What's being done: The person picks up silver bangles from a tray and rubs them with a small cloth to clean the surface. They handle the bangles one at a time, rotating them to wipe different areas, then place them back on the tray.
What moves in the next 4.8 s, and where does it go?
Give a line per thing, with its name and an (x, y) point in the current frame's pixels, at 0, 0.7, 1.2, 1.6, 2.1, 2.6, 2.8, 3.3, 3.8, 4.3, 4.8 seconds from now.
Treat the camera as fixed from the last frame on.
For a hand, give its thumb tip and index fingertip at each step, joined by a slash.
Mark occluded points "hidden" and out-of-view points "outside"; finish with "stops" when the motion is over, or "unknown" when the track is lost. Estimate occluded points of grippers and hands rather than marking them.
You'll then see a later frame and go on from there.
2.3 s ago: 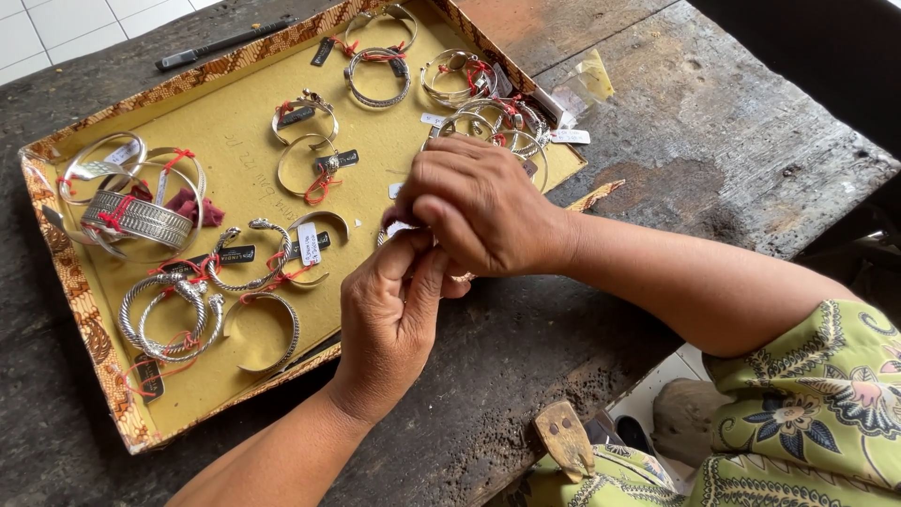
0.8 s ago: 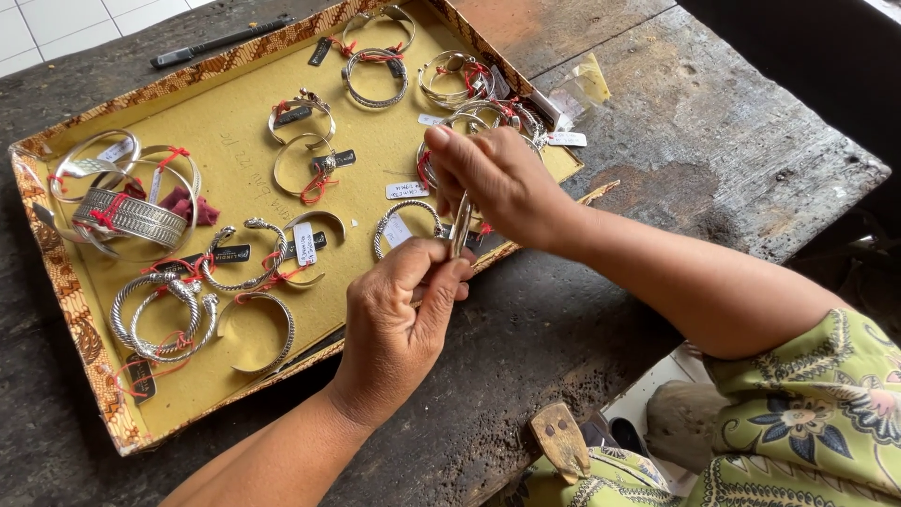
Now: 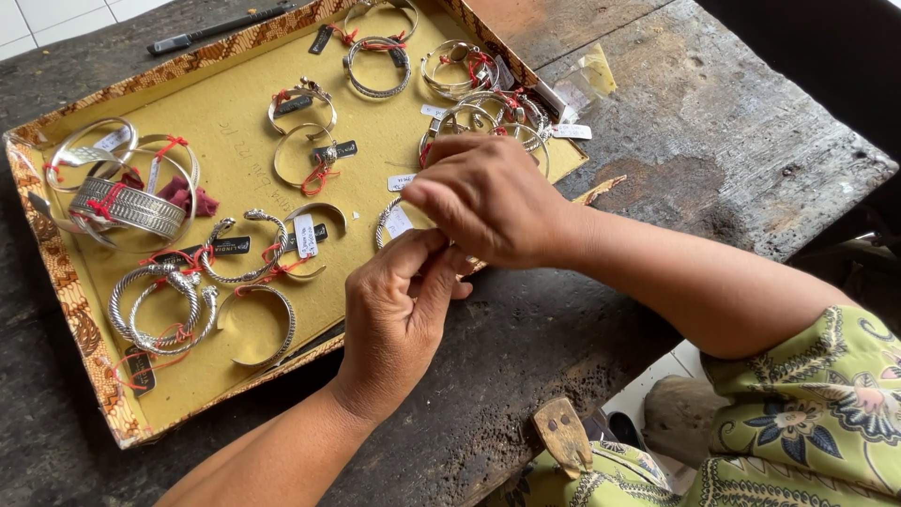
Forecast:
smooth silver bangle with ball ends and red string: (462, 222) (461, 224) (454, 232) (457, 231) (461, 230) (465, 229) (463, 229) (459, 230) (455, 217) (445, 201) (438, 222)
left hand: (457, 248)/(464, 255) (460, 255)/(467, 259) (455, 254)/(460, 265) (454, 253)/(465, 259) (457, 259)/(468, 265) (464, 254)/(470, 256) (462, 255)/(474, 262) (462, 253)/(473, 259) (452, 248)/(464, 250) (443, 238)/(462, 225) (440, 241)/(457, 237)
right hand: (415, 193)/(445, 224) (425, 140)/(443, 223) (418, 166)/(443, 236) (404, 211)/(439, 237) (402, 213)/(444, 239) (439, 141)/(469, 215) (414, 203)/(456, 218) (435, 149)/(464, 209) (428, 135)/(457, 214) (422, 109)/(461, 193) (404, 168)/(450, 203)

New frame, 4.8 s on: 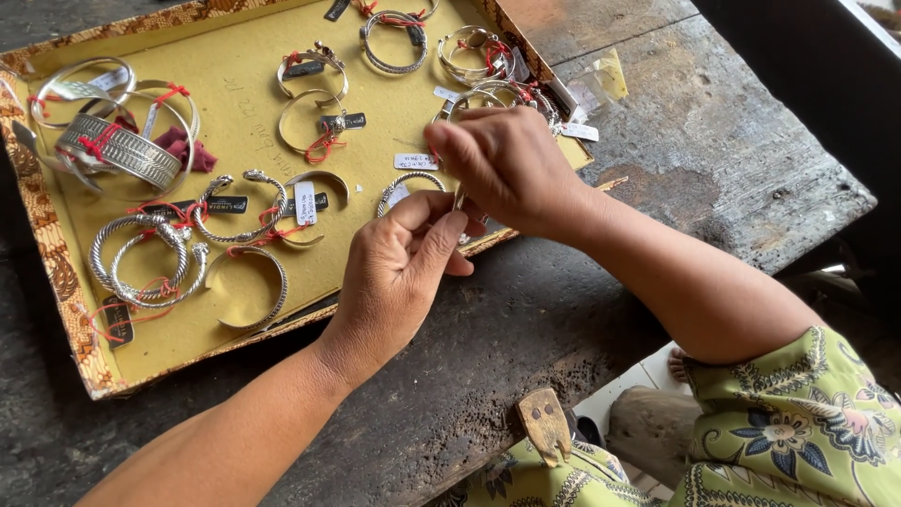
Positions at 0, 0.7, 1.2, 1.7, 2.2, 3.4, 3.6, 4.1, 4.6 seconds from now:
smooth silver bangle with ball ends and red string: (460, 197) (450, 196) (441, 165) (434, 213) (453, 201) (451, 187) (456, 192) (449, 210) (453, 200)
small dark maroon polishing cloth: hidden (440, 171) (472, 130) (450, 169) (437, 149) (439, 145) hidden hidden hidden
left hand: (460, 216)/(474, 216) (415, 188)/(441, 201) (383, 173)/(402, 163) (439, 201)/(443, 180) (457, 214)/(458, 216) (450, 202)/(448, 222) (446, 204)/(446, 210) (447, 202)/(458, 229) (445, 206)/(455, 218)
right hand: (439, 136)/(472, 181) (444, 155)/(418, 168) (449, 139)/(426, 132) (432, 186)/(398, 191) (434, 150)/(400, 153) (437, 125)/(419, 129) (434, 138)/(420, 147) (442, 146)/(419, 136) (421, 170)/(411, 177)

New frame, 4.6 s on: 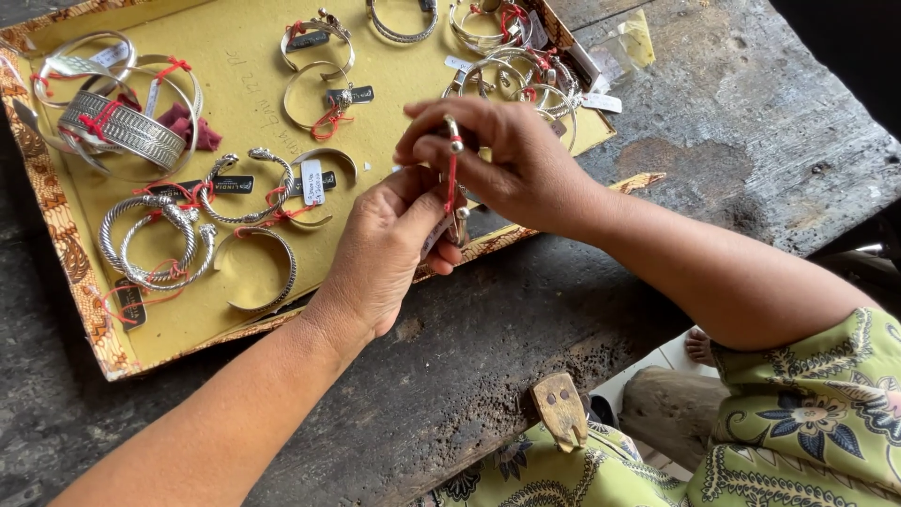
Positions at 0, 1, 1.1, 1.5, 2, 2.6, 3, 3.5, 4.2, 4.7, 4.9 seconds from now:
smooth silver bangle with ball ends and red string: (455, 180) (455, 185) (450, 183) (442, 176) (429, 168) (436, 168) (454, 174) (461, 181) (475, 142) stops
small dark maroon polishing cloth: hidden (452, 145) (450, 142) (450, 141) (451, 139) (452, 137) (457, 139) (464, 141) (511, 48) (486, 113) (495, 133)
left hand: (447, 186)/(458, 200) (458, 195)/(466, 213) (458, 189)/(469, 214) (453, 191)/(461, 212) (443, 193)/(462, 224) (431, 176)/(458, 206) (454, 199)/(467, 232) (439, 185)/(452, 191) (436, 156)/(444, 156) (450, 164)/(451, 163) (452, 165)/(458, 162)
right hand: (418, 147)/(408, 156) (416, 170)/(394, 177) (417, 169)/(400, 173) (440, 111)/(414, 113) (438, 126)/(416, 106) (416, 157)/(394, 172) (454, 111)/(421, 101) (415, 157)/(399, 160) (484, 51)/(462, 43) (467, 118)/(480, 125) (490, 110)/(479, 157)

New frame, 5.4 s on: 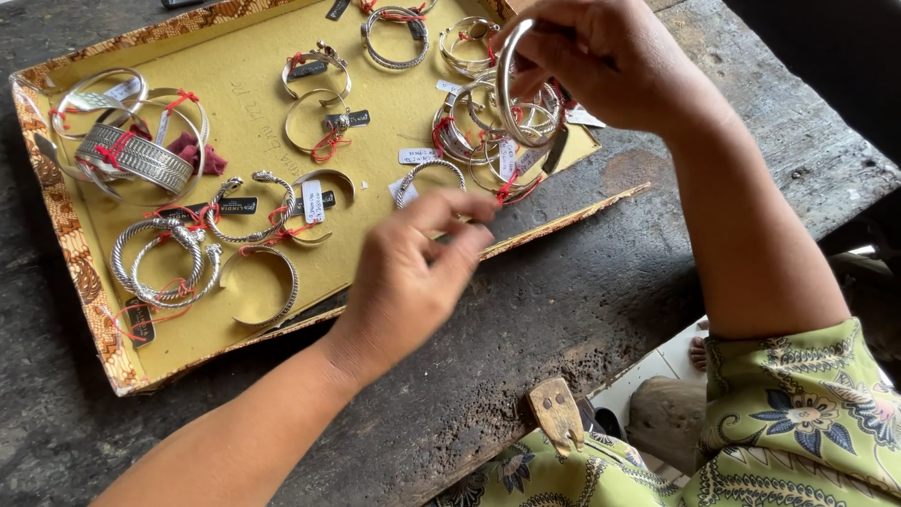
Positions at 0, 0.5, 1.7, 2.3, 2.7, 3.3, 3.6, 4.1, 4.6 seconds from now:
smooth silver bangle with ball ends and red string: (529, 85) (503, 118) (495, 121) stops
thin silver bangle with ornate bead: (317, 121) (317, 121) (372, 159) (380, 177) (402, 162) (408, 173) (410, 179) (404, 180) (418, 163)
small dark maroon polishing cloth: (552, 35) (521, 77) (519, 92) (420, 168) (428, 158) (424, 149) (436, 171) (430, 167) (430, 150)
left hand: (486, 234)/(498, 216) (472, 239)/(474, 224) (363, 147)/(359, 164) (385, 152)/(383, 172) (402, 154)/(402, 178) (400, 155)/(404, 179) (405, 162)/(406, 186) (399, 163)/(404, 187) (437, 198)/(405, 109)
right hand: (526, 40)/(497, 55) (502, 90)/(509, 90) (517, 75)/(503, 84) (405, 180)/(401, 177) (406, 177)/(416, 195) (420, 128)/(383, 169) (412, 183)/(413, 189) (404, 187)/(410, 212) (428, 133)/(383, 171)

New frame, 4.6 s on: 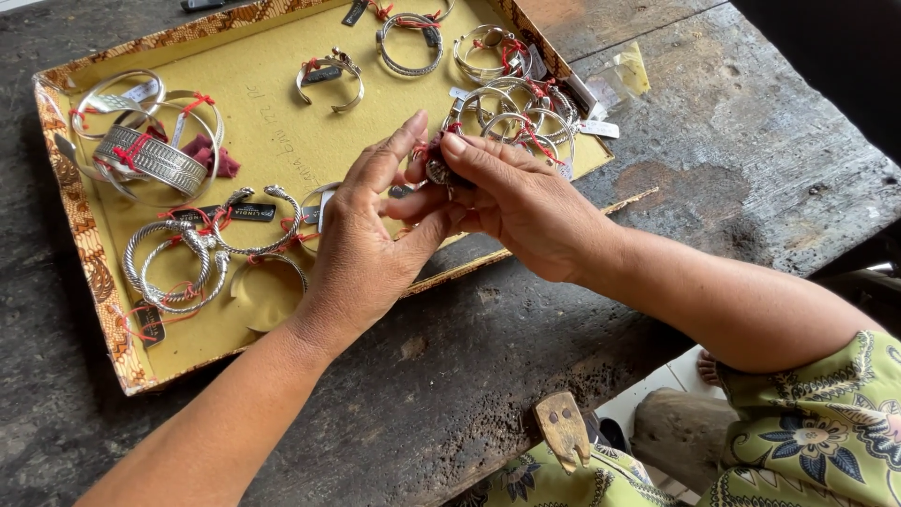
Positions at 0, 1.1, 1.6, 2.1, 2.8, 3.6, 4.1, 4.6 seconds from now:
thin silver bangle with ornate bead: (435, 172) (424, 154) (424, 158) (418, 141) (423, 184) (423, 179) (426, 184) (428, 187)
small dark maroon polishing cloth: (448, 159) (473, 149) (468, 158) (459, 123) (438, 170) (446, 172) (451, 174) (462, 175)
left hand: (453, 206)/(423, 118) (394, 158)/(413, 164) (393, 162)/(409, 172) (423, 172)/(436, 184) (423, 181)/(423, 201) stops
right hand: (447, 143)/(400, 179) (444, 158)/(454, 151) (439, 166)/(456, 153) (470, 115)/(451, 127) (414, 187)/(419, 183) (421, 175)/(444, 166) (426, 200)/(441, 188) (428, 211)/(437, 196)

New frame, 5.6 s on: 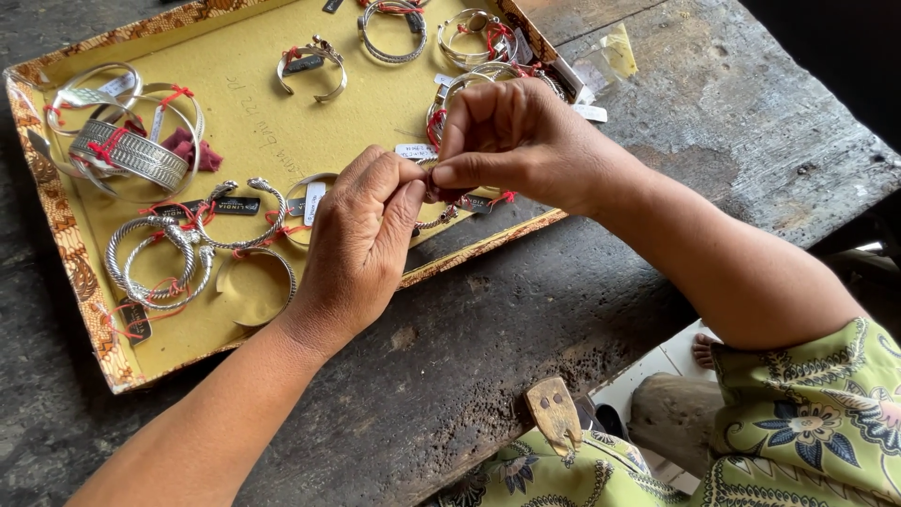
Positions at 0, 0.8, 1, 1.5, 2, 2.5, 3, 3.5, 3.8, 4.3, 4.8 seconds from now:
thin silver bangle with ornate bead: (429, 183) (424, 182) (436, 182) (430, 188) (417, 182) (414, 181) (427, 174) (427, 176) (406, 183) (420, 176) (420, 173)
small dark maroon polishing cloth: (448, 187) (440, 192) (447, 165) (448, 188) (435, 187) (449, 162) (445, 136) (441, 154) (440, 168) (415, 143) (429, 137)
left hand: (420, 180)/(430, 195) (434, 197)/(421, 204) (432, 195)/(426, 199) (434, 196)/(431, 193) (432, 191)/(427, 196) (426, 187)/(420, 187) (425, 186)/(419, 187) (420, 190)/(412, 190) (420, 184)/(409, 186) (426, 179)/(414, 186) (417, 186)/(408, 193)
right hand: (436, 180)/(445, 169) (429, 188)/(438, 173) (431, 156)/(444, 151) (435, 182)/(447, 172) (417, 182)/(431, 170) (411, 185)/(424, 178) (440, 139)/(452, 123) (427, 141)/(439, 138) (411, 200)/(413, 190) (425, 163)/(431, 153) (432, 132)/(433, 122)

